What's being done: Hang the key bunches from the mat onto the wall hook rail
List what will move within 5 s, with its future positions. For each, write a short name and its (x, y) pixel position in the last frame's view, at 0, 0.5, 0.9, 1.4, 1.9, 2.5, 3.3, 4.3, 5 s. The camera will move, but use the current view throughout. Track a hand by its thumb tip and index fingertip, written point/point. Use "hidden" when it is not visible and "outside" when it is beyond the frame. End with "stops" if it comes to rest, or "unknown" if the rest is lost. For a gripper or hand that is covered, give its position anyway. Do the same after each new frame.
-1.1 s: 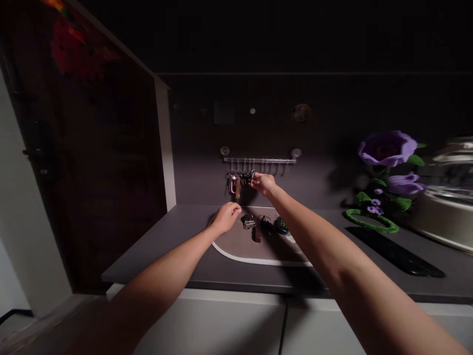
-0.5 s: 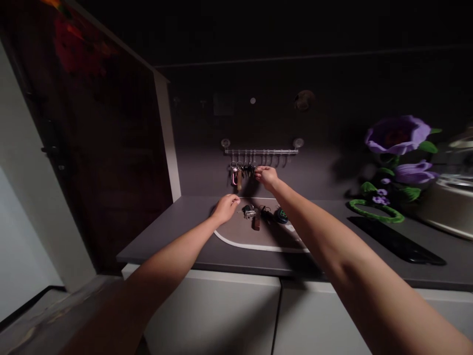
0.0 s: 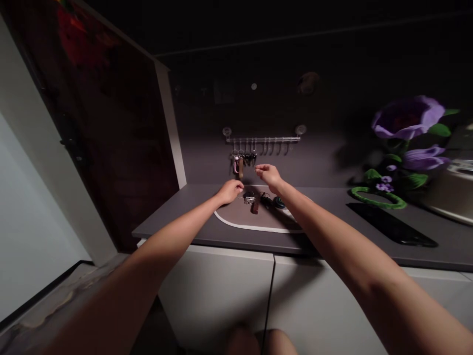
silver key bunch: (249, 199) (249, 199) (254, 198) (256, 198) (256, 198) (256, 191) (257, 185) (264, 173) (265, 156)
left hand: (241, 190)/(244, 189) (252, 194)/(254, 195) (251, 199)/(250, 198) (251, 199)/(247, 199) (250, 197)/(249, 198) (247, 188)/(249, 189) (249, 186)/(251, 186) (253, 185)/(253, 190) (251, 185)/(252, 190)
right hand: (255, 170)/(255, 168) (263, 188)/(260, 186) (264, 193)/(260, 191) (265, 193)/(261, 191) (267, 193)/(262, 191) (264, 190)/(260, 188) (262, 185)/(263, 186) (266, 163)/(268, 168) (269, 147)/(268, 149)

